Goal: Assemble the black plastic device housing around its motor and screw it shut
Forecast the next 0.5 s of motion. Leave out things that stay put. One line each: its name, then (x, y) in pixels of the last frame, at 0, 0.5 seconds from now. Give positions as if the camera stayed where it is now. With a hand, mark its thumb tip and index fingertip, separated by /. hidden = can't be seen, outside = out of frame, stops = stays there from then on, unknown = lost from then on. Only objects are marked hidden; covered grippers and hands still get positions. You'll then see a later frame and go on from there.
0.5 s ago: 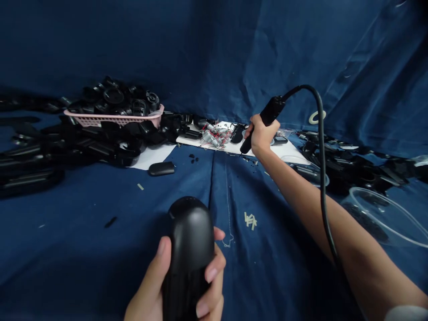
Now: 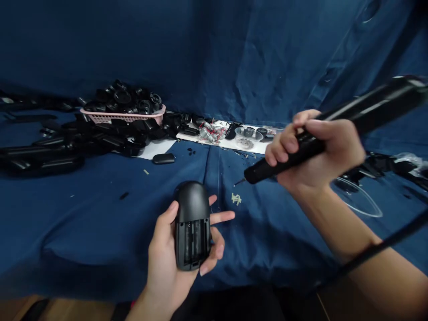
black plastic device housing: (192, 226) (219, 263)
black corded electric screwdriver: (334, 130) (413, 185)
left hand: (182, 200)/(217, 198) (207, 256)/(253, 239)
right hand: (313, 121)/(306, 132) outside/(397, 159)

